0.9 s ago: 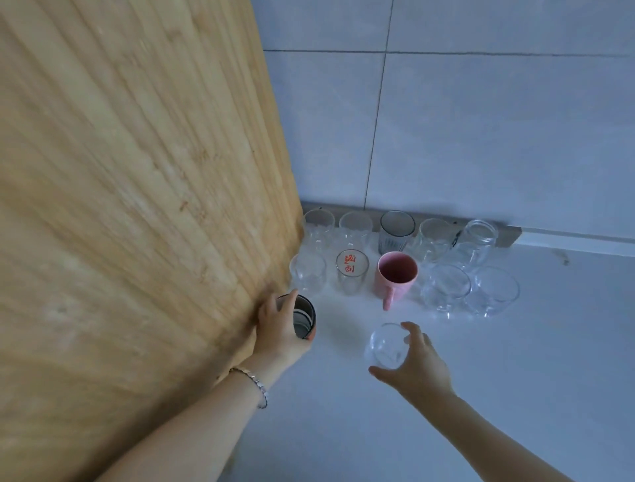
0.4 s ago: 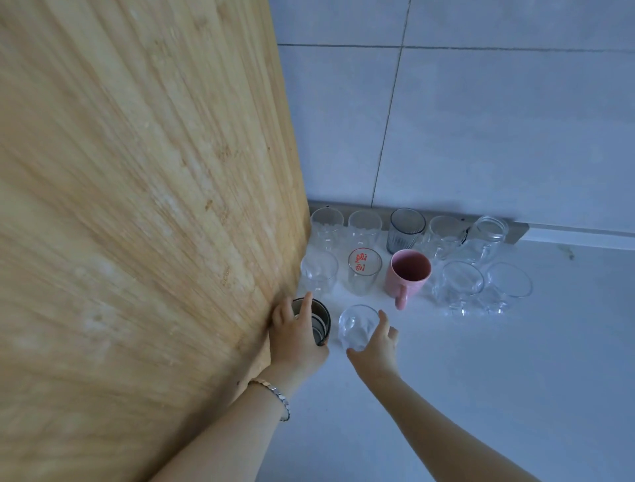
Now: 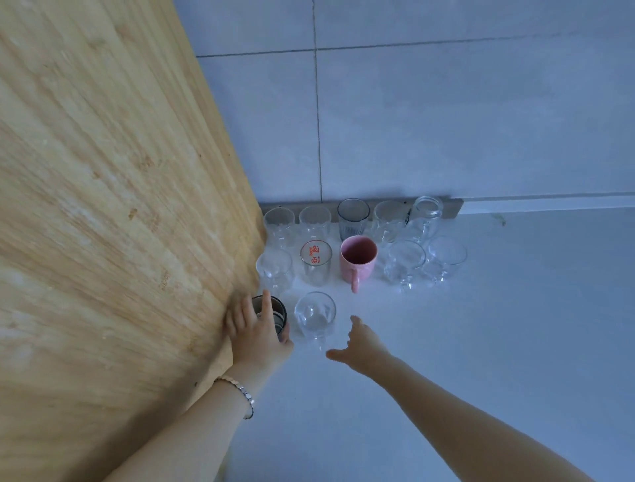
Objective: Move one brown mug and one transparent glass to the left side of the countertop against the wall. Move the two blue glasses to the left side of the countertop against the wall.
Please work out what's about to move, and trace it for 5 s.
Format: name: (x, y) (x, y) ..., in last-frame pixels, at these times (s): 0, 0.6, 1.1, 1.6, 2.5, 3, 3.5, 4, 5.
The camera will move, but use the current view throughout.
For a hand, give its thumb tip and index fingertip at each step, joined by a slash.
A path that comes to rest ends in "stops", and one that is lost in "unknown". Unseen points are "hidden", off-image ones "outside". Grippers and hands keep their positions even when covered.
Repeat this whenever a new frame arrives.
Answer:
clear glass cup with handle: hidden hidden hidden hidden hidden hidden hidden outside (381, 329)
blue-grey ringed glass: hidden hidden hidden hidden hidden hidden hidden outside (491, 358)
left hand: (288, 338)/(265, 298) outside outside unknown
right hand: (324, 353)/(352, 316) outside unknown

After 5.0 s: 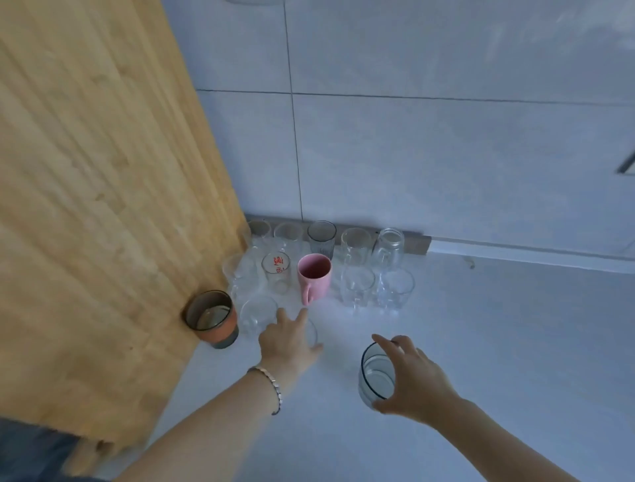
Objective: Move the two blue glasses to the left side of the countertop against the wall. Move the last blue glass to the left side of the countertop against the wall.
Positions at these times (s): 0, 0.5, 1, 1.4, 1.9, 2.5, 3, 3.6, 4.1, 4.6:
clear glass cup with handle: (302, 335) (314, 325) (311, 326) (301, 321) stops
blue-grey ringed glass: (380, 375) (366, 348) (354, 327) (348, 324) stops
left hand: (323, 340)/(303, 305) (328, 330)/(311, 293) (320, 334)/(310, 285) (438, 338)/(432, 325) outside unknown
right hand: (369, 400)/(370, 327) (344, 360)/(368, 306) (331, 339)/(379, 297) (491, 431)/(496, 413) unknown

